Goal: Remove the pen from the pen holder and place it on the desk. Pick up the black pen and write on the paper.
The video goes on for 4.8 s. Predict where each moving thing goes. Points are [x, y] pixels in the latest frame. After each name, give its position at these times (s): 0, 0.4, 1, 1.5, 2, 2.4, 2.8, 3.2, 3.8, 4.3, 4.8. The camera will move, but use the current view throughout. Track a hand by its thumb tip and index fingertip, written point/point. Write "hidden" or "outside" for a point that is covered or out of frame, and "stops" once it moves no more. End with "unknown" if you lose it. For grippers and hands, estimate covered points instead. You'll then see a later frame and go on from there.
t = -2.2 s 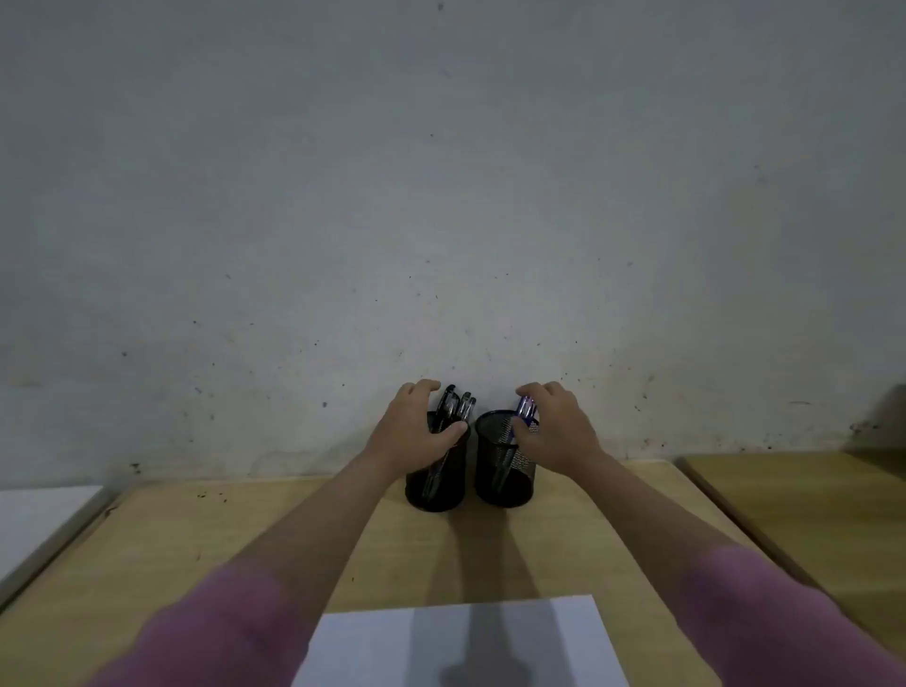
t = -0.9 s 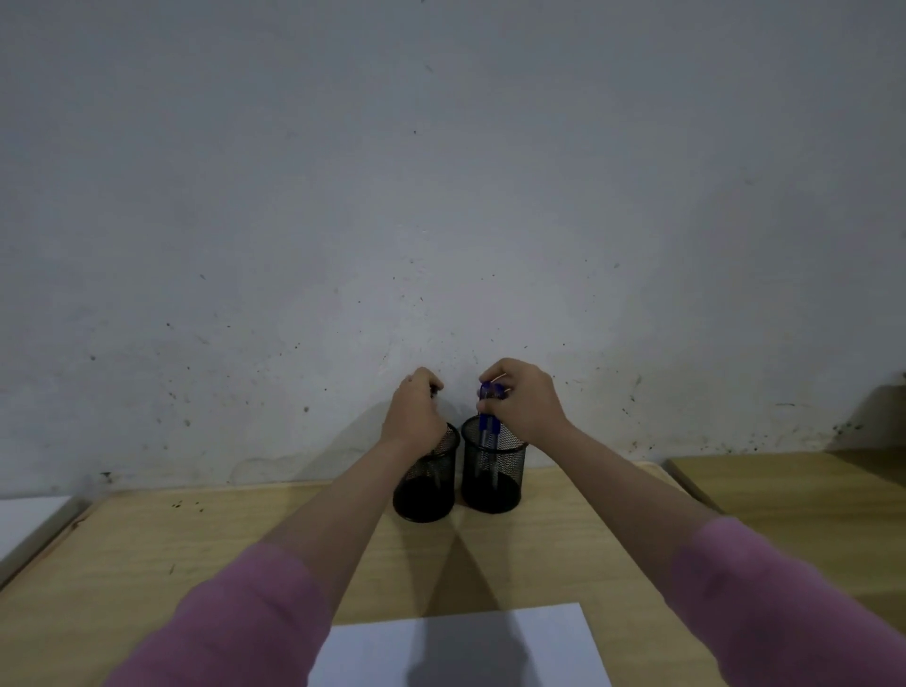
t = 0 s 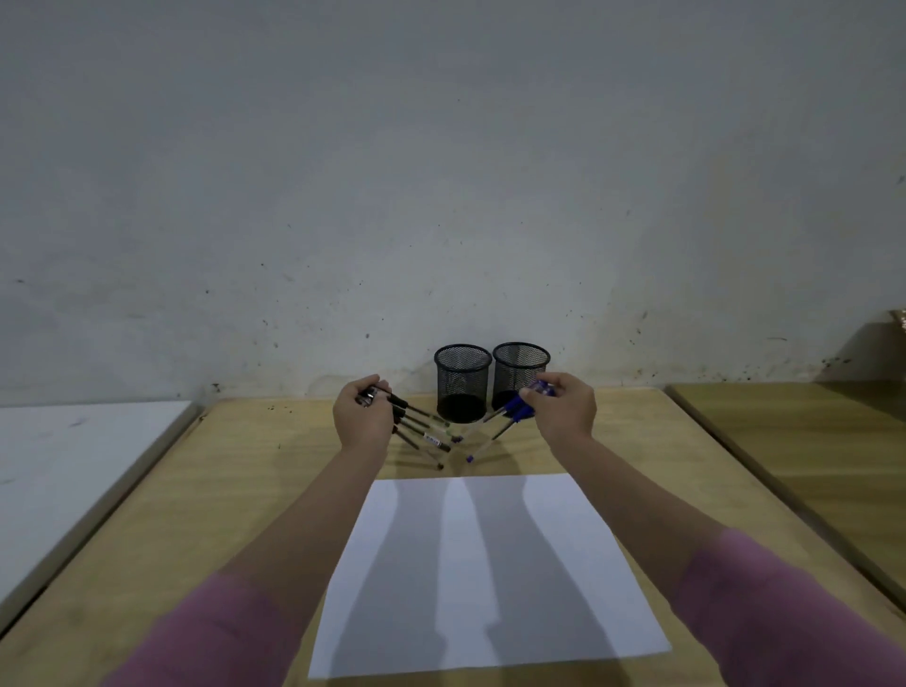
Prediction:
black pen with clear barrel: [416, 443] [420, 464] [399, 474] [388, 475] [391, 460] [396, 445] [423, 410] [619, 383] [495, 424] [430, 437] [445, 449]
black pen with dark barrel: [418, 431] [420, 449] [389, 461] stops
black pen with white label: [416, 424] [427, 443] [399, 442] stops
black pen: [408, 407] [427, 428] [408, 432] stops
pair of blue pens: [507, 419] [497, 439] stops
black pen cap: hidden hidden hidden hidden hidden hidden [370, 447] [396, 531] [318, 510] [306, 508] [293, 505]
white sheet of paper: [481, 567] [481, 567] [481, 567] [481, 567] [481, 567] [481, 567] [481, 567] [481, 567] [481, 567] [481, 567] [517, 556]
left hand: [380, 396]/[381, 380] [391, 424]/[380, 422] [347, 472]/[329, 445] [337, 505]/[326, 468] [339, 503]/[324, 466] [348, 465]/[351, 445] [373, 450]/[374, 436] [372, 532]/[387, 523] [302, 508]/[320, 504] [324, 514]/[335, 477] [382, 559]/[378, 496]
right hand: [521, 390]/[534, 379] [516, 419]/[530, 411] [426, 437]/[425, 432] [396, 466]/[392, 464] [401, 458]/[401, 460] [394, 435]/[391, 442] [415, 396]/[421, 423] [582, 372]/[588, 387] [456, 426]/[458, 450] [398, 446]/[403, 461] [414, 458]/[420, 464]

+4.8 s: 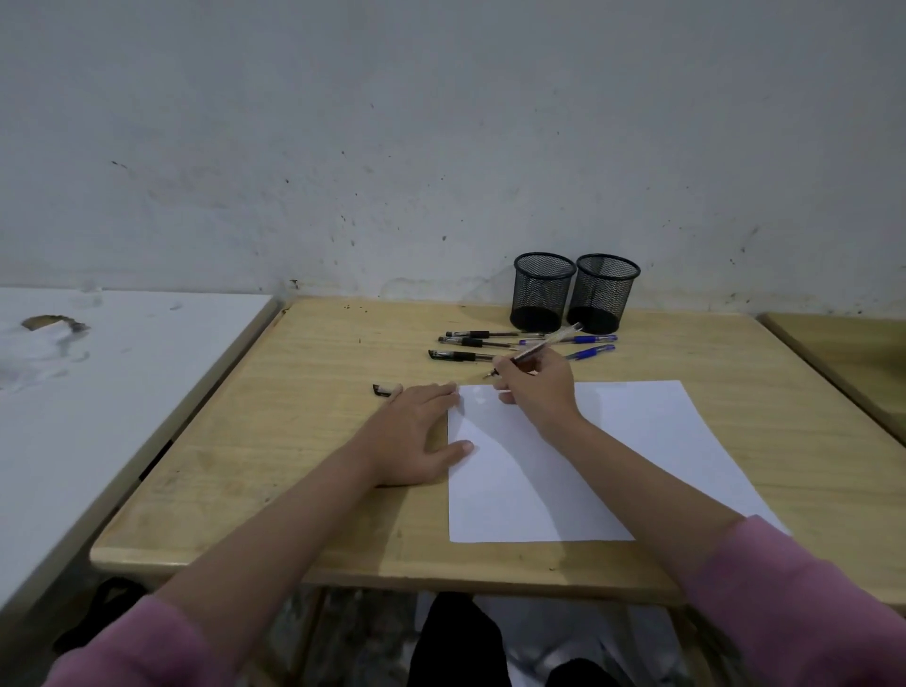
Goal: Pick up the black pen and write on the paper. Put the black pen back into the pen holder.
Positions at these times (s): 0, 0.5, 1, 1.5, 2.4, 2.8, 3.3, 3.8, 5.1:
black pen with clear barrel: [532, 350] [507, 357] [495, 357] [495, 358] [501, 356] [518, 350] [514, 345] [525, 341] [546, 344]
black pen cap: [385, 391] [385, 391] [385, 391] [385, 391] [385, 391] [385, 391] [406, 398] [445, 365] [490, 337]
left hand: [469, 445]/[460, 390] [472, 448]/[449, 385] [472, 445]/[449, 385] [473, 445]/[450, 384] [471, 444]/[449, 385] [458, 426]/[447, 382] [405, 401]/[414, 396] [436, 374]/[443, 363] [509, 335]/[512, 314]
right hand: [497, 357]/[503, 364] [473, 361]/[487, 366] [462, 366]/[478, 367] [463, 368]/[479, 366] [471, 368]/[487, 367] [473, 329]/[493, 351] [490, 337]/[491, 354] [487, 329]/[490, 347] [534, 351]/[531, 322]

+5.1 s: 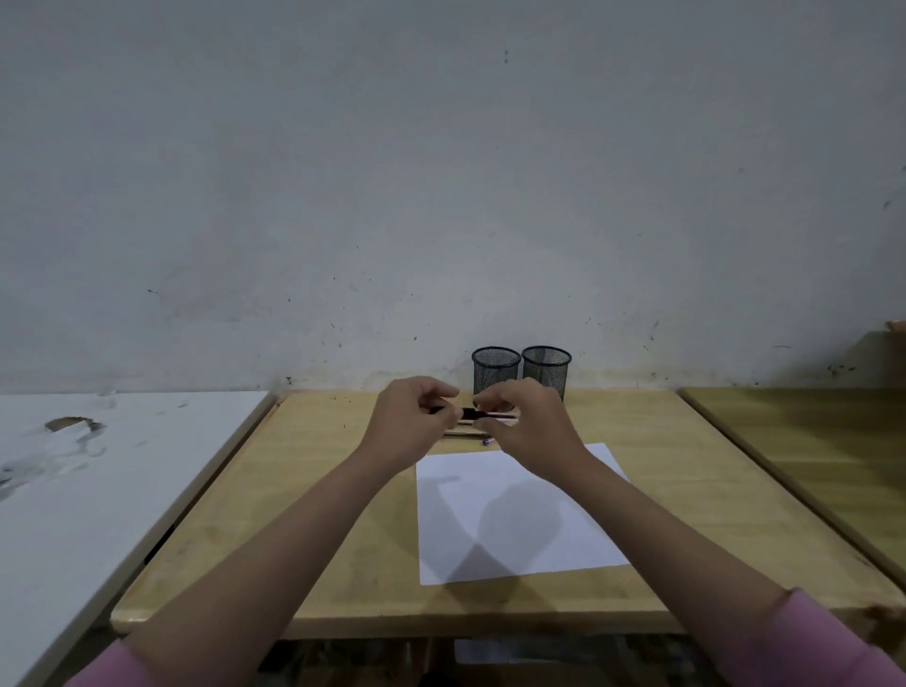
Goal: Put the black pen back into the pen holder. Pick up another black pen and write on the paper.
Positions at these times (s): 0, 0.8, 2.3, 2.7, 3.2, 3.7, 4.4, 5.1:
black pen with clear barrel: [478, 414] [513, 331] [499, 362] stops
black pen with dark barrel: [464, 435] [464, 435] [441, 436] [441, 432] [471, 391] [468, 388] [525, 396] [482, 416]
black pen cap: hidden hidden hidden hidden [427, 414] [433, 416] [380, 468] [371, 471]
left hand: [456, 409]/[458, 394] [507, 360]/[478, 344] [410, 465]/[391, 440] [416, 446]/[405, 419] [442, 413]/[441, 416] [444, 415]/[442, 423] [376, 466]/[377, 473] [443, 502]/[427, 468]
right hand: [475, 421]/[473, 399] [515, 317]/[520, 306] [454, 426]/[445, 426] [452, 415]/[443, 418] [463, 384]/[469, 409] [457, 393]/[461, 397] [505, 392]/[517, 409] [462, 417]/[468, 423]

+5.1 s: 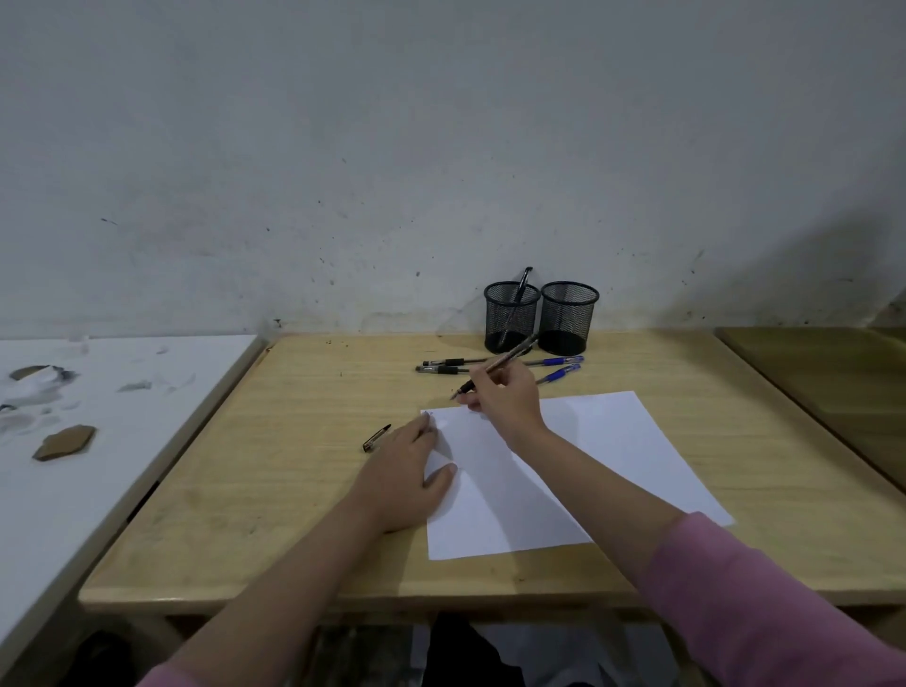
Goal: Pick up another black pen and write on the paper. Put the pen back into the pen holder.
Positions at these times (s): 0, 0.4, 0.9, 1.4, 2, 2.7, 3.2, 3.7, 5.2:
black pen with dark barrel: [495, 365] [483, 380] [479, 383] [483, 383] [486, 383] [498, 379] [501, 373] [573, 369] [611, 367]
black pen cap: [377, 438] [377, 438] [377, 438] [377, 438] [377, 438] hidden hidden [489, 410] [535, 412]
left hand: [452, 463]/[434, 423] [452, 464]/[436, 422] [453, 465]/[436, 423] [453, 465]/[436, 423] [454, 463]/[437, 425] [391, 446]/[372, 429] [383, 430]/[395, 420] [474, 408]/[491, 399] [529, 403]/[541, 388]
right hand: [472, 367]/[480, 374] [453, 380]/[458, 383] [448, 385]/[462, 392] [451, 393]/[465, 393] [457, 393]/[471, 393] [462, 368]/[473, 379] [479, 369]/[474, 372] [539, 364]/[538, 373] [572, 363]/[562, 375]

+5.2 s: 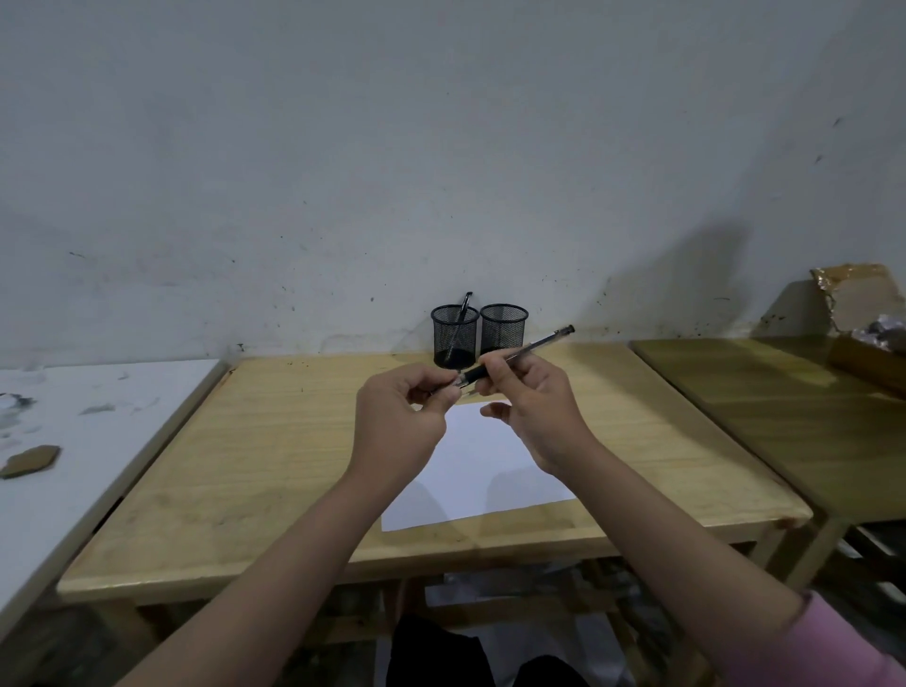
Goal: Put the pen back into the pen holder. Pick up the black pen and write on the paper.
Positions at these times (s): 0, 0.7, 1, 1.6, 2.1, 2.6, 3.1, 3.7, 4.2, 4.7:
black pen with dark barrel: [512, 357] [565, 401] [738, 483] outside hidden hidden hidden hidden hidden hidden
black pen with white label: [409, 382] [409, 382] [409, 382] [409, 382] [409, 382] [409, 382] [409, 382] [409, 382] [405, 385] [405, 402]
black pen cap: [450, 385] [524, 398] hidden hidden hidden hidden hidden hidden hidden hidden
left hand: [454, 387]/[461, 375] [534, 408]/[526, 375] [680, 472]/[667, 425] [741, 504]/[734, 482] [738, 505]/[738, 483] [660, 449]/[654, 413] [391, 427]/[384, 399] [350, 452]/[340, 425] [350, 452]/[342, 425] [377, 424]/[361, 380]
right hand: [485, 357]/[478, 365] [569, 409]/[562, 396] [738, 488]/[733, 475] outside outside [707, 452]/[723, 414] [460, 414]/[470, 380] [409, 392]/[410, 390] [408, 379]/[404, 376] [409, 391]/[398, 390]

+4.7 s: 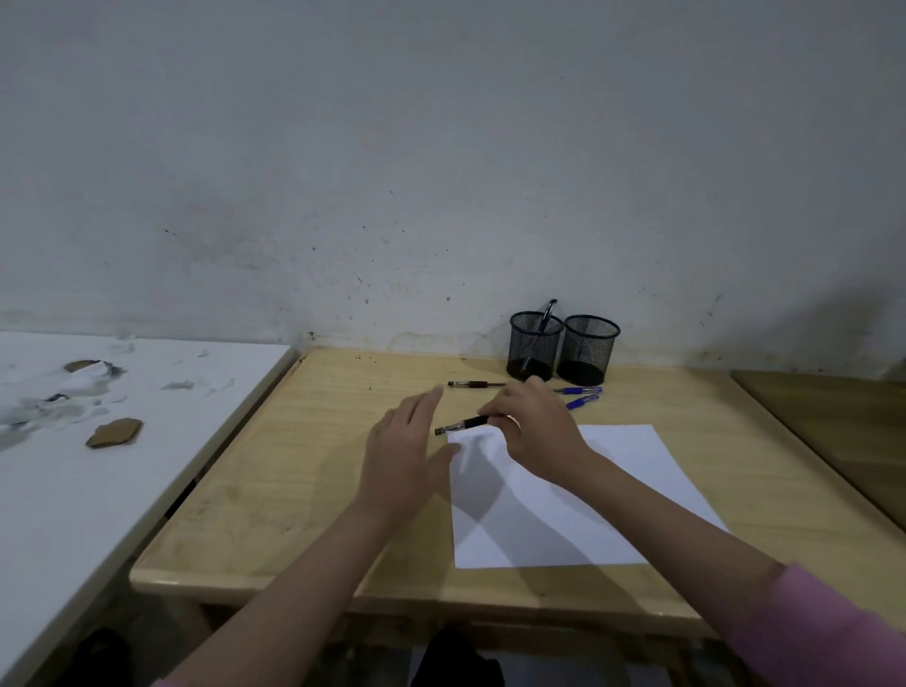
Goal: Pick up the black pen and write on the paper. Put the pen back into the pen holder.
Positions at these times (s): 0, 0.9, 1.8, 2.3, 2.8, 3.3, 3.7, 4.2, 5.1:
black pen with white label: [484, 419] [500, 381] [540, 398] [510, 399] [503, 400] [503, 401] [506, 399] [506, 400] [504, 389]
black pen cap: hidden [459, 407] [403, 438] [399, 434] [399, 434] [399, 434] [399, 434] [399, 434] [420, 427]
left hand: [456, 444]/[441, 391] [469, 404]/[464, 418] [405, 441]/[395, 418] [466, 484]/[460, 437] [468, 483]/[460, 441] [468, 482]/[460, 441] [466, 483]/[459, 442] [467, 482]/[459, 442] [418, 434]/[422, 430]
right hand: [491, 409]/[479, 406] [485, 377]/[482, 396] [508, 395]/[511, 400] [476, 407]/[489, 408] [472, 411]/[487, 411] [472, 413]/[487, 412] [477, 413]/[491, 412] [480, 415]/[493, 412] [474, 381]/[475, 393]

